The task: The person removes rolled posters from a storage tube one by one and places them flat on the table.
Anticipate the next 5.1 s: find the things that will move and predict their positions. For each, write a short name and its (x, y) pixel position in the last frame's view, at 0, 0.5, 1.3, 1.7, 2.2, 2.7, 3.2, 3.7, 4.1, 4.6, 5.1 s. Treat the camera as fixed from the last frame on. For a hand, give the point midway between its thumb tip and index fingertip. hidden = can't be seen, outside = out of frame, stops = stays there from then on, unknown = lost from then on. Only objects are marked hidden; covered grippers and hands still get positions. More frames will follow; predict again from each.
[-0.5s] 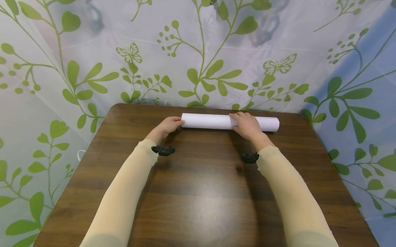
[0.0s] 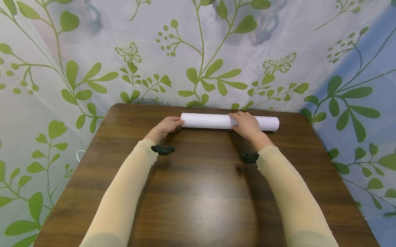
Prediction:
left hand: (187, 121) (185, 121) (182, 123) (181, 121) (180, 120) (180, 121) (179, 123) (178, 123) (176, 120) stops

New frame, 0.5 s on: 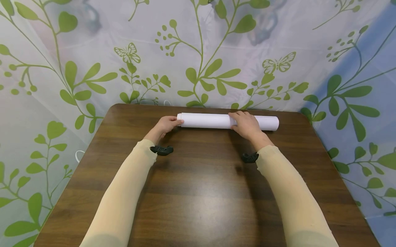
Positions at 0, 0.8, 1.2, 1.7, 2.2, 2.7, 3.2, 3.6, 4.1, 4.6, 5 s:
left hand: (185, 121) (182, 123) (180, 121) (179, 120) (179, 121) (178, 123) (178, 123) (175, 120) stops

